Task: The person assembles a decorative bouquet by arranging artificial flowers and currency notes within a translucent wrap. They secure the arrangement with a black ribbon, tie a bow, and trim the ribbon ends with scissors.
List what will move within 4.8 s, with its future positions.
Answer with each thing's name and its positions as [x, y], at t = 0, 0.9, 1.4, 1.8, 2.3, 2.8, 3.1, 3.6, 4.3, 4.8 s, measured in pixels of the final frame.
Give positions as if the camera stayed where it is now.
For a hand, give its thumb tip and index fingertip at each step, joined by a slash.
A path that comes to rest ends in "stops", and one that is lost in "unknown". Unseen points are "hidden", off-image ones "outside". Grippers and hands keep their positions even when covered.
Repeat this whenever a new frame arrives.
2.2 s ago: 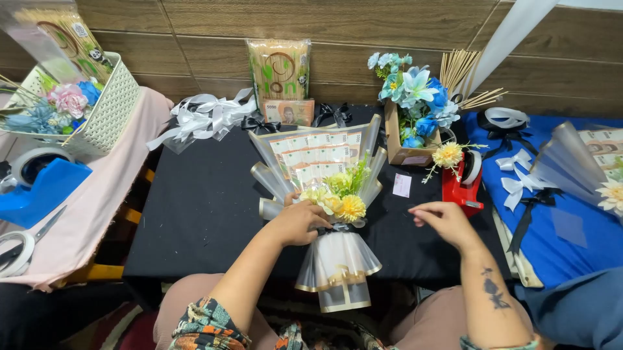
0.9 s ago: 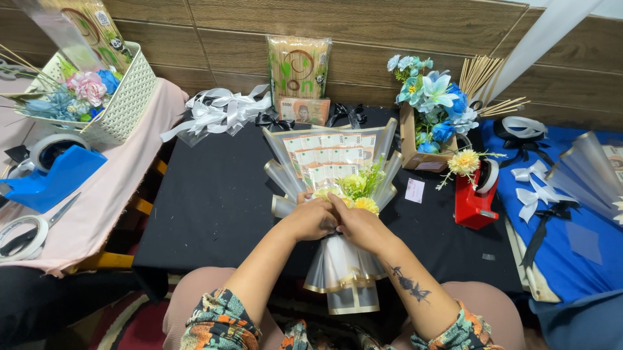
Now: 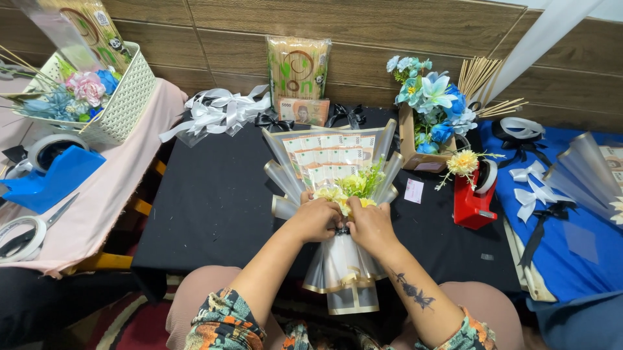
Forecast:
left hand: [333, 233]/[337, 228] [334, 233]/[342, 225] [334, 234]/[343, 226] [334, 234]/[344, 227] [339, 232]/[341, 228] [346, 231]/[341, 230] [344, 232]/[340, 229] [342, 232]/[339, 228] [311, 239]/[307, 246] [337, 240]/[317, 229]
right hand: [350, 226]/[350, 205] [353, 229]/[356, 209] [353, 230]/[355, 209] [354, 230]/[356, 211] [354, 229]/[359, 208] [355, 230]/[361, 211] [356, 232]/[367, 209] [361, 228]/[383, 200] [374, 230]/[388, 236] [349, 241]/[364, 228]

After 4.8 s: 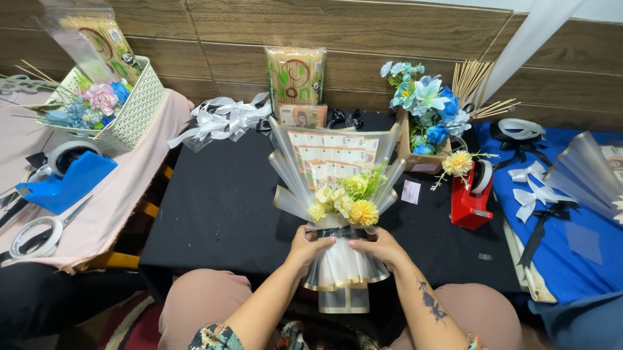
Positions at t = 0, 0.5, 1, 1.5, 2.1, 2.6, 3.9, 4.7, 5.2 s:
money bouquet with yellow flowers in translucent wrap: [338, 199] [342, 185] [337, 183] [342, 180] [330, 183] [337, 179] [339, 180] [347, 176] [342, 177]
left hand: [335, 240]/[316, 230] [345, 250]/[323, 221] [344, 237]/[319, 210] [344, 249]/[323, 210] [343, 247]/[326, 217] [345, 253]/[326, 212] [326, 244]/[315, 240] [335, 223]/[336, 227] [344, 231]/[332, 231]
right hand: [345, 241]/[361, 228] [341, 230]/[358, 215] [337, 242]/[355, 213] [350, 240]/[362, 216] [359, 229]/[358, 228] [351, 237]/[359, 218] [343, 241]/[355, 211] [345, 231]/[358, 208] [341, 233]/[353, 206]

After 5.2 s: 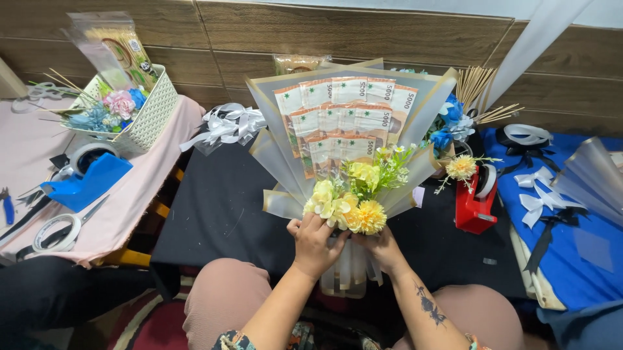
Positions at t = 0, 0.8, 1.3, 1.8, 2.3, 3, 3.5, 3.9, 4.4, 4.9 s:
money bouquet with yellow flowers in translucent wrap: [347, 178] [351, 175] [347, 178] [348, 178] [349, 178] [346, 177] [354, 175] [364, 173] [347, 170] [343, 172]
left hand: [347, 230]/[335, 230] [359, 224]/[343, 227] [352, 221]/[347, 229] [354, 226]/[343, 209] [352, 228]/[350, 211] [342, 235]/[351, 233] [333, 223]/[338, 216] [321, 222]/[304, 198] [351, 228]/[337, 212] [348, 225]/[331, 205]
right hand: [345, 232]/[358, 207] [352, 230]/[365, 208] [355, 233]/[365, 210] [356, 232]/[366, 212] [354, 233]/[362, 213] [362, 235]/[361, 211] [358, 228]/[368, 205] [370, 224]/[375, 204] [373, 229]/[376, 207] [359, 236]/[360, 223]

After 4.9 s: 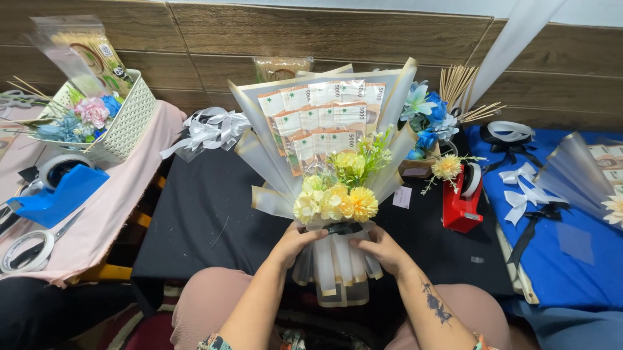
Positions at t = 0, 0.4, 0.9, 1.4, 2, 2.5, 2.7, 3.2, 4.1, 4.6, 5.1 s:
money bouquet with yellow flowers in translucent wrap: [329, 175] [326, 178] [323, 192] [318, 212] stops
black ribbon bow: hidden hidden hidden [335, 126] [335, 126] [335, 126] [335, 126] [338, 125] [348, 83] [353, 155] [336, 145]
left hand: [334, 231]/[318, 210] [339, 231]/[313, 208] [318, 223]/[297, 216] [315, 234]/[293, 229] [248, 200]/[236, 197] [242, 175]/[237, 166] [260, 140]/[261, 134] [325, 140]/[331, 134] [333, 108]/[340, 81] [345, 159]/[346, 149] [317, 140]/[325, 142]
right hand: [346, 242]/[347, 227] [345, 244]/[345, 231] [342, 244]/[343, 233] [341, 258]/[349, 248] [380, 217]/[397, 203] [377, 219]/[394, 206] stops

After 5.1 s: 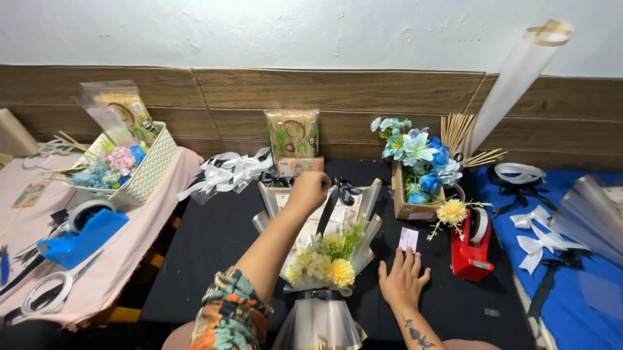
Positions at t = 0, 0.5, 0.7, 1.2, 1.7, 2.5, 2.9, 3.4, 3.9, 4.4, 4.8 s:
black ribbon bow: [341, 191] [354, 174] stops
black ribbon bow: [275, 180] [275, 180] [275, 180] [278, 177] [290, 190] [323, 261] [325, 259] [332, 261] [339, 267] [333, 257] [336, 266]
left hand: [322, 187]/[330, 189] [319, 162]/[322, 156] [272, 176]/[273, 178] [276, 185]/[273, 177] [293, 199]/[290, 194] [326, 250]/[314, 251] [328, 253]/[317, 255] [342, 277]/[335, 266] [353, 290]/[348, 266] [328, 259]/[323, 261] [332, 269]/[321, 250]
right hand: [382, 264]/[399, 250] [383, 267]/[400, 252] [384, 267]/[401, 253] [384, 267]/[400, 253] [383, 263]/[400, 249] [367, 278]/[366, 276] [374, 242]/[371, 241] [344, 276]/[348, 275] [353, 266]/[354, 261] [358, 252]/[357, 240] [350, 268]/[363, 245]

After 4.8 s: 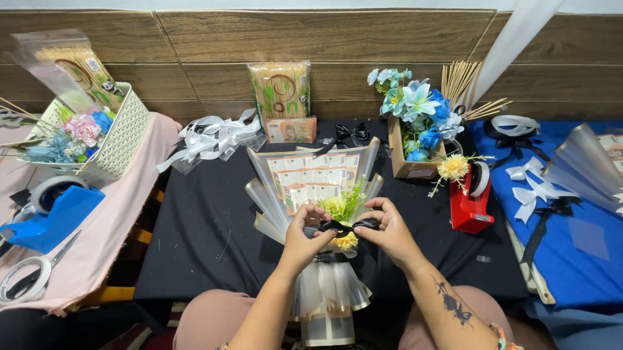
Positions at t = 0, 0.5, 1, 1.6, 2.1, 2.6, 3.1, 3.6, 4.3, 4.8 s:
black ribbon bow: [344, 229] [348, 236] [348, 234] [346, 236] [342, 237] [345, 238] [347, 242] stops
left hand: [337, 232]/[324, 214] [334, 248]/[335, 237] [335, 240]/[337, 225] [342, 228]/[346, 228] [351, 237]/[348, 227] [348, 233]/[347, 230] [353, 242]/[350, 235] [355, 246]/[354, 244] [355, 248]/[354, 249] [354, 250]/[354, 251]
right hand: [355, 230]/[367, 207] [353, 231]/[366, 203] [354, 230]/[360, 200] [352, 234]/[365, 189] [352, 233]/[359, 197] [360, 224]/[358, 197] [352, 236]/[358, 204] [356, 234]/[362, 202] [364, 233]/[365, 208] [362, 230]/[364, 207]

